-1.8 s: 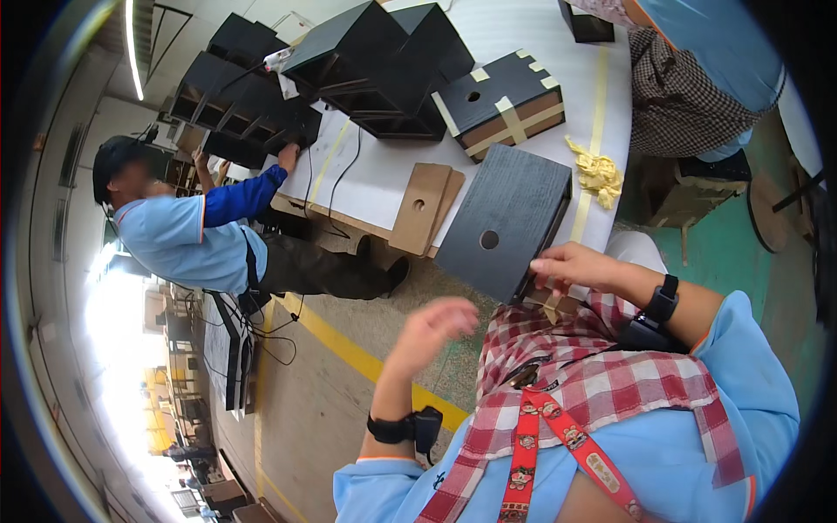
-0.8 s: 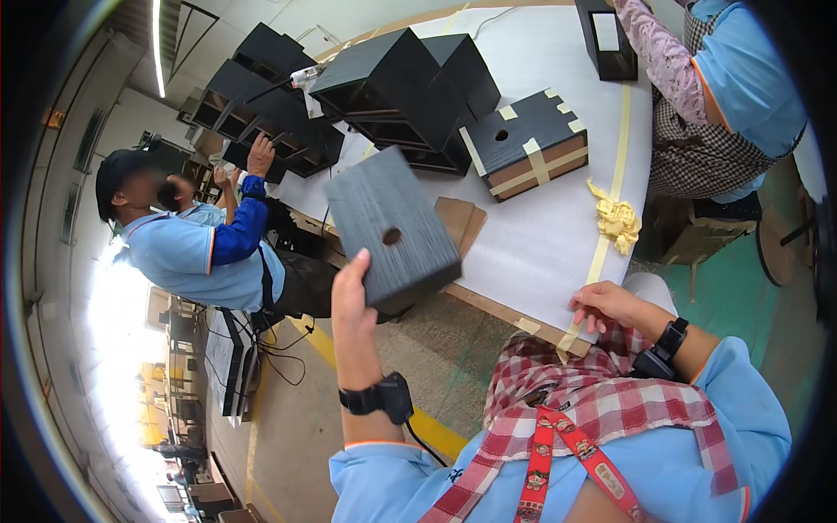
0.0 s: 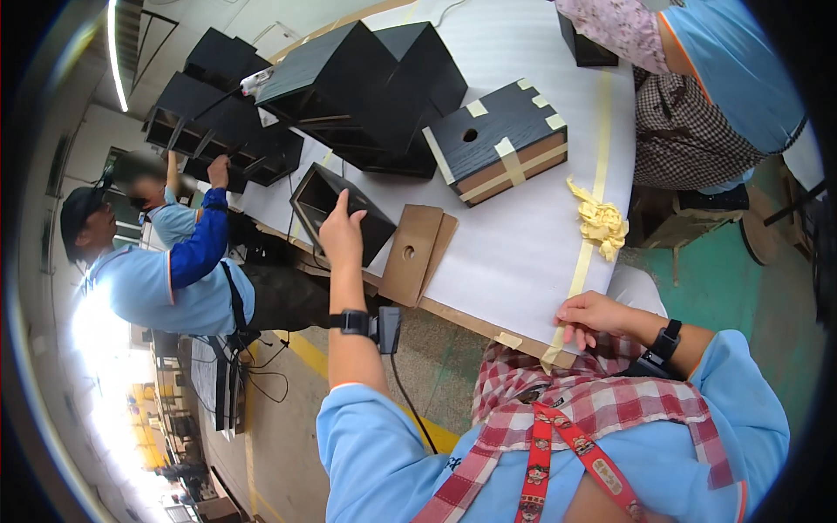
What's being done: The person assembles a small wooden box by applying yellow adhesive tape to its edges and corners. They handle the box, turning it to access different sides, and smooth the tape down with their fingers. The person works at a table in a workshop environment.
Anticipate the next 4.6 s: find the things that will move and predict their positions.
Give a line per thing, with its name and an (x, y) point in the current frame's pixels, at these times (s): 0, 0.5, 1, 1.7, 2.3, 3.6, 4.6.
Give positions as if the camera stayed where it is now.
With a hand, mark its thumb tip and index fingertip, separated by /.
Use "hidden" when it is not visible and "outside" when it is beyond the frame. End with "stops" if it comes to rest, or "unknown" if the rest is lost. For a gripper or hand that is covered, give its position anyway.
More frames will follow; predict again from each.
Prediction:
black wooden box with taped edges: (497, 141) (497, 141) (497, 141) (525, 173) (525, 315) (529, 323) (535, 326)
brown panel with hole: (514, 167) (514, 167) (514, 167) (539, 195) (518, 310) stops
long yellow tape strip: (535, 157) (535, 157) (535, 157) (556, 173) (539, 283) (567, 247) (564, 252)
crumpled yellow tape: hidden hidden hidden hidden (526, 314) (499, 301) (499, 301)
left hand: (361, 211)/(345, 191) (426, 265)/(388, 248) (468, 197)/(431, 170) (456, 236)/(469, 239) (459, 343)/(433, 326) (485, 307)/(474, 284) (484, 308)/(475, 288)
right hand: (561, 314)/(558, 327) (561, 318)/(557, 330) (557, 311)/(554, 324) (556, 135)/(553, 95) (548, 249)/(547, 229) (542, 300)/(536, 297) (532, 314)/(530, 310)

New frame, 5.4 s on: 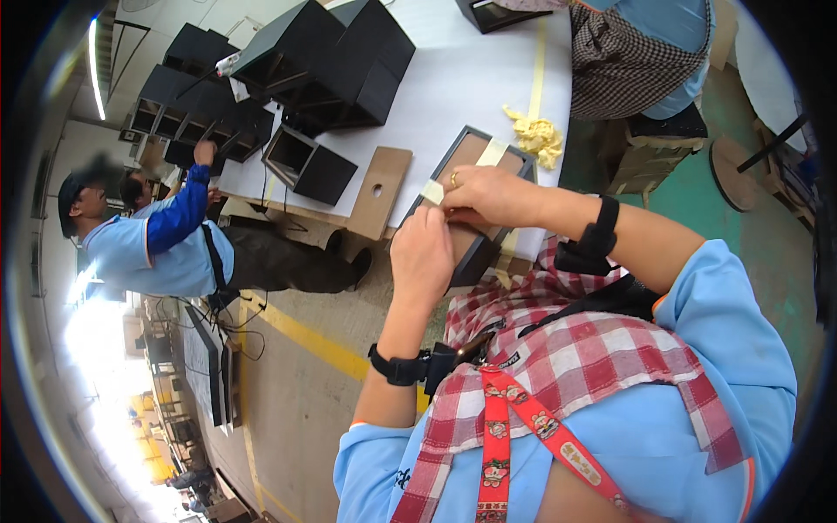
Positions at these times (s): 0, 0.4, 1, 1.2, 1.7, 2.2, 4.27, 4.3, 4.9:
black wooden box with taped edges: (471, 207) (472, 203) (458, 220) (458, 220) (474, 205) (467, 202) (475, 201) (475, 201) (480, 206)
long yellow tape strip: (490, 156) (489, 159) (461, 162) (455, 168) (596, 148) hidden hidden hidden hidden
crumpled yellow tape: (433, 192) (433, 192) (433, 192) (433, 192) (433, 192) (464, 201) (462, 254) (474, 244) (522, 245)
left hand: (446, 224)/(439, 221) (445, 221)/(438, 218) (358, 267)/(360, 259) (352, 237)/(339, 227) (446, 208)/(430, 179) (444, 205)/(424, 180) (425, 182)/(423, 177) (423, 182)/(422, 179) (491, 218)/(489, 200)
right hand: (456, 221)/(456, 212) (452, 223)/(455, 217) (464, 155)/(461, 158) (456, 166)/(456, 167) (612, 102)/(609, 102) (486, 187)/(479, 183) (454, 257)/(472, 265) (462, 228)/(485, 244) (515, 246)/(530, 243)

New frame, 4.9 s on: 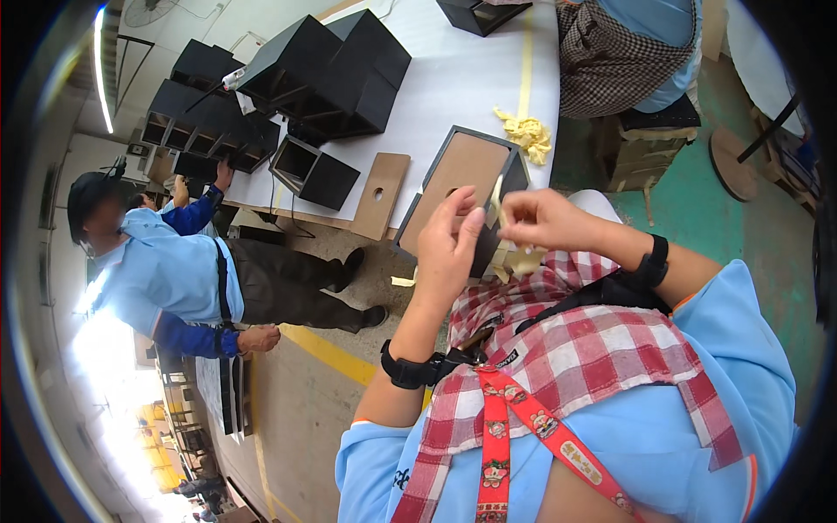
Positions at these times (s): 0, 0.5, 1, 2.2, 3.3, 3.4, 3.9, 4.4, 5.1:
black wooden box with taped edges: (464, 200) (464, 200) (457, 201) (457, 206) (478, 212) (477, 214) (470, 213) stops
brown panel with hole: (456, 191) (456, 191) (450, 189) (377, 198) stops
crumpled yellow tape: (507, 235) (515, 242) (520, 200) (530, 183) hidden hidden (474, 190) stops
short yellow tape piece: hidden hidden hidden (483, 220) (441, 202) (441, 202) (452, 200) (450, 200) (436, 200)
left hand: (477, 211)/(475, 196) (457, 212)/(456, 204) (492, 203)/(461, 169) (471, 246)/(461, 233) (437, 218)/(450, 220) (438, 221)/(442, 218) (448, 205)/(450, 188) (447, 205)/(445, 175) (383, 210)/(374, 199)
right hand: (502, 237)/(517, 234) (505, 219)/(530, 228) (492, 177)/(489, 139) (511, 179)/(509, 152) (461, 205)/(463, 203) (456, 201)/(456, 198) (457, 168)/(458, 172) stops

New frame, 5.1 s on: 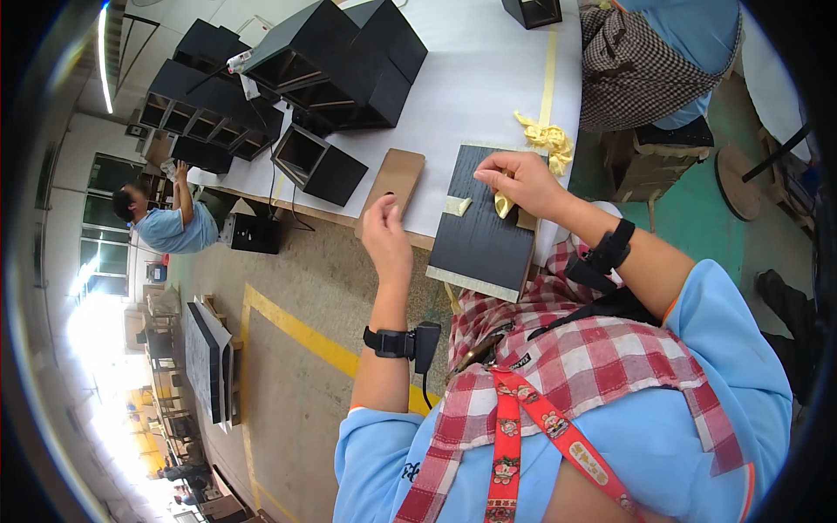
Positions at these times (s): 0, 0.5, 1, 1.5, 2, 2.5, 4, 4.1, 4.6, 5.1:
crumpled yellow tape: (504, 203) (502, 199) (492, 189) (491, 210) (481, 223) (480, 217) (551, 230) (545, 232) (537, 241) (534, 246)
short yellow tape piece: (456, 205) (436, 201) (387, 235) hidden hidden hidden hidden hidden hidden hidden
left hand: (397, 210)/(388, 197) (425, 196)/(419, 186) (375, 230)/(372, 223) (400, 245)/(401, 244) (440, 288)/(446, 286) (428, 329)/(420, 333) (479, 226)/(448, 198) (479, 224)/(450, 196) (480, 220)/(454, 191) (479, 219)/(454, 188)
right hand: (480, 173)/(482, 176) (481, 170)/(483, 176) (476, 159)/(479, 171) (471, 198)/(459, 193) (469, 204)/(466, 197) (466, 196)/(466, 194) (540, 230)/(539, 233) (535, 229)/(538, 237) (532, 233)/(526, 244) (529, 233)/(524, 246)

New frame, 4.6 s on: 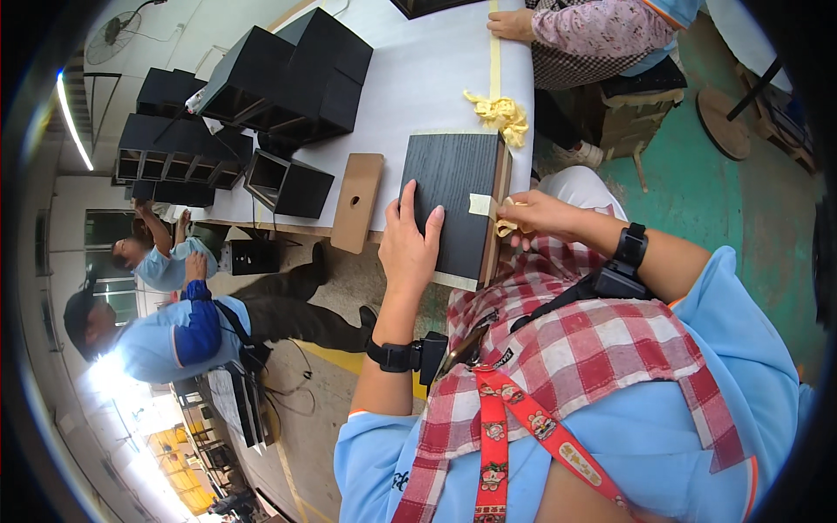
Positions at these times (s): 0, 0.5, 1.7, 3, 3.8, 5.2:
black wooden box with taped edges: (452, 209) (452, 208) (453, 208) (450, 207) (455, 209) (436, 185)
crumpled yellow tape: (506, 220) (504, 225) (504, 229) (503, 226) (575, 149) (481, 214)
left hand: (439, 210)/(410, 185) (439, 209)/(409, 183) (439, 212)/(411, 186) (435, 208)/(408, 183) (428, 206)/(407, 181) (461, 212)/(460, 190)
right hand: (498, 212)/(497, 224) (496, 213)/(495, 226) (496, 215)/(498, 230) (499, 211)/(502, 222) (571, 159)/(568, 151) (481, 222)/(462, 193)

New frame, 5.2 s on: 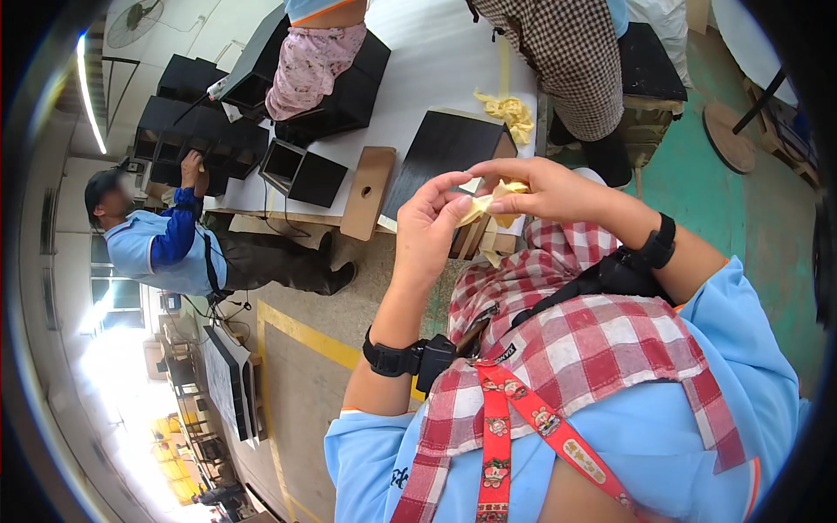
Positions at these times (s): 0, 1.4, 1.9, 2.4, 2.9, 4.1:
crumpled yellow tape: (489, 203) (469, 163) (496, 168) (469, 167) (477, 177) (491, 143)
left hand: (470, 200)/(470, 179) (446, 181)/(438, 155) stops
right hand: (489, 209)/(472, 182) (477, 186)/(475, 184) (493, 179)/(486, 173) (462, 174)/(456, 161) (470, 174)/(461, 167) (479, 156)/(480, 145)

